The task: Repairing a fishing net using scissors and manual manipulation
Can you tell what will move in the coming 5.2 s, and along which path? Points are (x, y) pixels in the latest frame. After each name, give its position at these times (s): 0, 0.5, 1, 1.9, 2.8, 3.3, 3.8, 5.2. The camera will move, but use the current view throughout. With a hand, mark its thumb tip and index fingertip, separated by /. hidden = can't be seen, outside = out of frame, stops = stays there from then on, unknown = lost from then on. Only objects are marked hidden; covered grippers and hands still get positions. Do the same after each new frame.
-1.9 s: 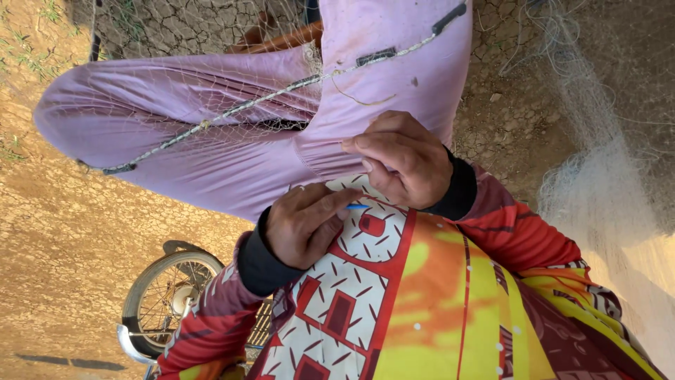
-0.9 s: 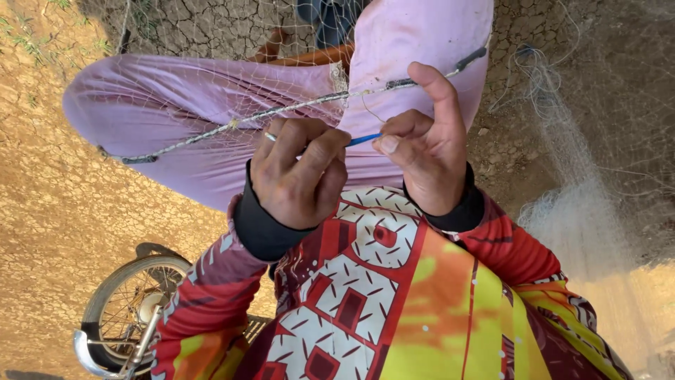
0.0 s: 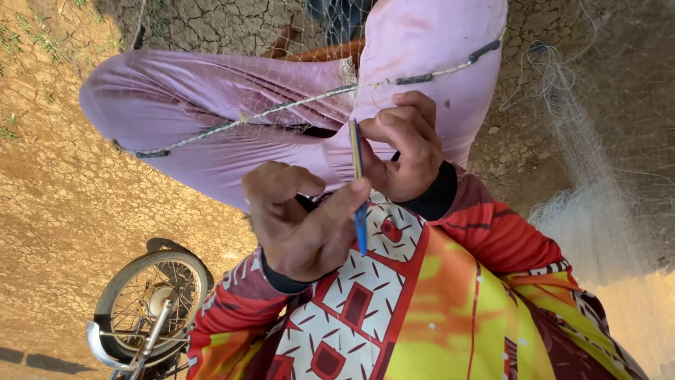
blue netting needle: (359, 188) (307, 179) (330, 194) (355, 191) (402, 181) (432, 253) (441, 272) (452, 266)
fishing net with weighted rope: (306, 101) (314, 92) (425, 83) (274, 132) (289, 105) (289, 105) (279, 88) (271, 82)
left hand: (354, 214)/(360, 187) (325, 181)/(323, 153) (329, 201)/(348, 180) (375, 203)/(379, 175) (422, 217)/(417, 180) (431, 259)/(442, 242) (437, 263)/(439, 251) (440, 255)/(446, 246)
right hand: (353, 136)/(381, 121) (358, 137)/(360, 124) (353, 161)/(351, 158) (289, 150)/(288, 148) (272, 121)/(280, 129) (333, 152)/(328, 149) (342, 97)/(347, 52) (368, 114)/(359, 113)

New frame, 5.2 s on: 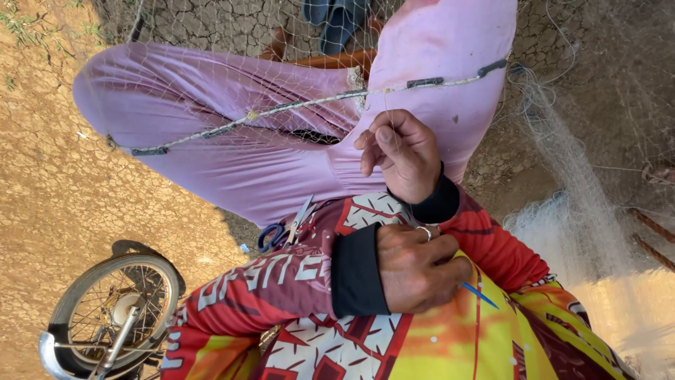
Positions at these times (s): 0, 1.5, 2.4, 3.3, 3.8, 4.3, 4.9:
blue netting needle: (462, 283) (397, 329) stops
blue-handled scissors: (289, 229) hidden hidden hidden (284, 229) (281, 267) (289, 270)
fishing net with weighted rope: (311, 102) (299, 101) (282, 109) (278, 108) (272, 106) (261, 106) (269, 106)
left hand: (455, 274)/(462, 266) (342, 161)/(341, 165) (331, 155)/(333, 162) (318, 155)/(323, 145) (291, 248)/(281, 223) (284, 282)/(281, 236) (298, 301)/(303, 243)
right hand: (386, 134)/(375, 132) (369, 155)/(365, 152) (356, 167)/(353, 167) (378, 146)/(373, 146) (382, 161)/(377, 162) (378, 189)/(375, 188) (381, 188)/(375, 183)

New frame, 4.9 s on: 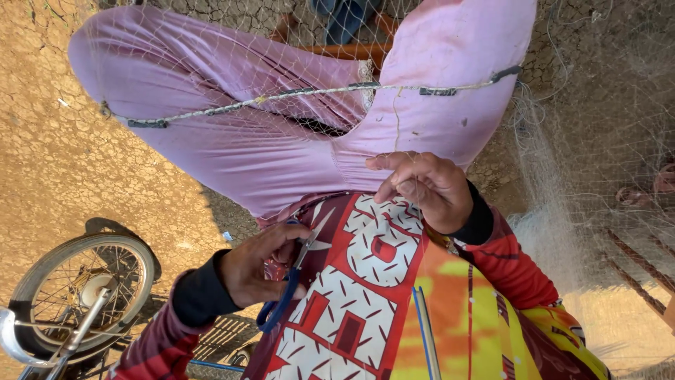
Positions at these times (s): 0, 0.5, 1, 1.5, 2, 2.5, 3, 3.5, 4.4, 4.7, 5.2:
blue-handled scissors: (298, 264) (313, 241) (344, 227) (351, 218) (348, 214) (360, 183) (332, 162) (326, 163) (330, 153) (335, 154) (326, 167)
left hand: (301, 296)/(310, 237) (315, 264)/(330, 223) (341, 250)/(352, 209) (348, 234)/(360, 195) (342, 231)/(352, 194) (377, 193)/(356, 156) (355, 172)/(338, 140) (352, 174)/(334, 141) (357, 165)/(337, 132) (360, 165)/(342, 134) (357, 176)/(327, 140)
right hand: (403, 189)/(397, 184) (407, 180)/(400, 182) (415, 180)/(408, 180) (410, 182)/(403, 183) (412, 170)/(404, 159) (396, 173)/(391, 167) (482, 170)/(472, 162) outside (410, 157)/(405, 158) (415, 150)/(409, 159) (391, 175)/(387, 164)

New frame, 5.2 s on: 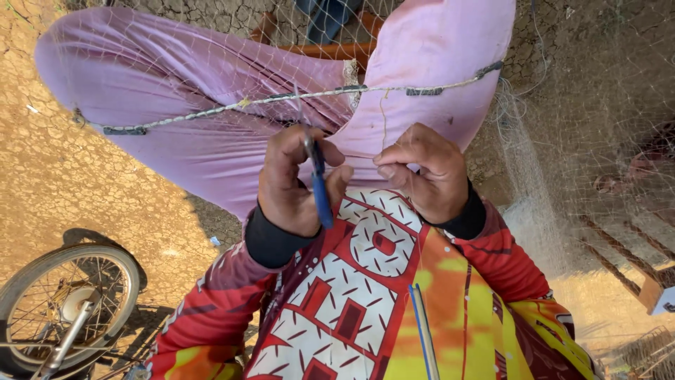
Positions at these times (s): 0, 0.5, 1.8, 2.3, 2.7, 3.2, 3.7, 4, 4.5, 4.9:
blue netting needle: (424, 332) (424, 332) (353, 202) (351, 191) (382, 209) (307, 294) (314, 293) (372, 310) (426, 205) (332, 164)
blue-handled scissors: (314, 164) (276, 206) (282, 199) stops
fishing net with weighted rope: (301, 96) (299, 88) (305, 95) (309, 92) (322, 92) (331, 91) stops
left hand: (346, 173)/(315, 137) (281, 232)/(268, 188) (362, 204)/(375, 186) (378, 192)/(381, 175) (406, 221)/(410, 210) (385, 296)/(390, 269) (395, 297)/(400, 276) (443, 315)/(453, 293) (472, 224)/(505, 195) (384, 174)/(392, 150)
right hand: (380, 171)/(376, 160) (393, 172)/(391, 162) (416, 183)/(391, 174) (409, 189)/(383, 188) (391, 184)/(386, 178) (386, 176)/(387, 165) (393, 172)/(398, 161) (390, 176)/(401, 164) (403, 176)/(400, 167) (414, 170)/(409, 166)

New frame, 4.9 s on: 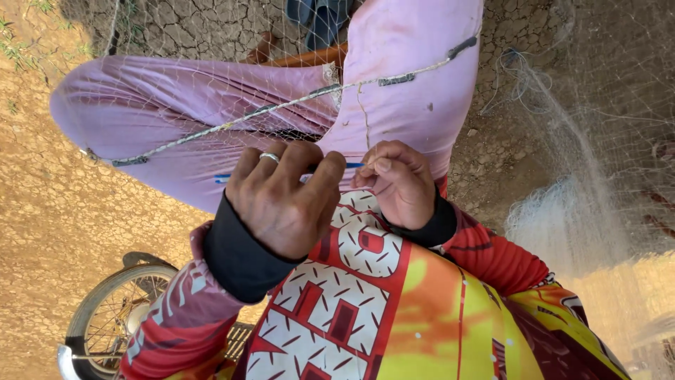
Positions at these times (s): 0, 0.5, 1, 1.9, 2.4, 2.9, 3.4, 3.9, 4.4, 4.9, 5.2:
blue netting needle: (295, 171) (314, 161) (388, 189) (333, 238) (350, 255) (277, 185) (322, 174) (288, 318) (333, 247) (279, 234) (302, 236)
fishing net with weighted rope: (287, 103) (288, 106) (285, 104) (278, 114) (281, 106) (285, 106) (287, 109) (289, 107) (286, 104) stops
left hand: (332, 175)/(331, 152) (339, 167)/(345, 150) (390, 196)/(396, 185) (338, 236)/(346, 227) (354, 269)/(369, 247) (320, 192)/(328, 167) (345, 183)/(349, 151) (318, 301)/(314, 290) (328, 251)/(346, 256) (281, 243)/(312, 229) (308, 245)/(331, 231)
right hand: (380, 165)/(374, 163) (375, 167)/(366, 166) (359, 176)/(355, 164) (348, 198)/(347, 198) (338, 182)/(346, 172) (380, 164)/(360, 182) (386, 156)/(352, 162) (359, 180)/(342, 176) (355, 184)/(345, 174) (360, 167)/(351, 157) (377, 151)/(375, 132)

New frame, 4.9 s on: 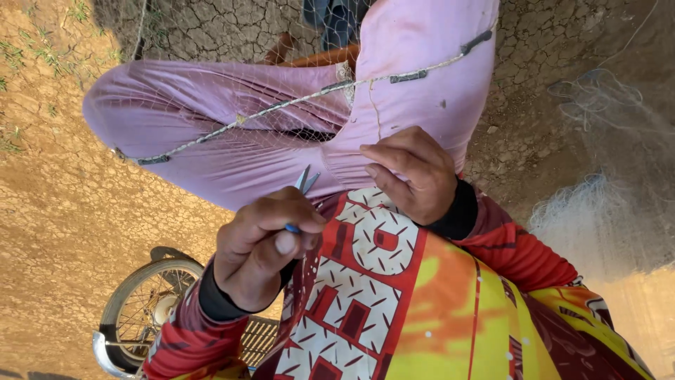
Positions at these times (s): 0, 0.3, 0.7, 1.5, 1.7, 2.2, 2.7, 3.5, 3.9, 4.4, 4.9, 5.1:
blue netting needle: (290, 228) (312, 230) (304, 198) (315, 151) (329, 157) (321, 168) (347, 273) (397, 303) stops
blue-handled scissors: (302, 190) (302, 190) (302, 190) (302, 190) (302, 190) (302, 190) (302, 190) (280, 204) (279, 211) (274, 232) (329, 230) (337, 217)
fishing net with weighted rope: (297, 100) (300, 98) (287, 102) (273, 106) (278, 105) (291, 96) (288, 99) (284, 99) (282, 100) (284, 99) (278, 100) (276, 100)
left hand: (290, 236)/(321, 223) (315, 237)/(339, 224) (301, 201)/(319, 187) (322, 153)/(310, 117) (329, 154)/(328, 126) (329, 155)/(340, 145) (362, 252)/(369, 228) (278, 229)/(272, 213) (287, 231)/(274, 208) (279, 258)/(268, 209) (319, 248)/(320, 202) (329, 235)/(331, 189)
right hand: (370, 163)/(360, 153) (386, 147)/(384, 128) (373, 121)/(372, 110) (371, 131)/(368, 110) (371, 132)/(366, 118) (362, 123)/(349, 104) (362, 136)/(355, 119) (374, 167)/(371, 159) (386, 167)/(385, 161) (386, 172)/(381, 163) stops

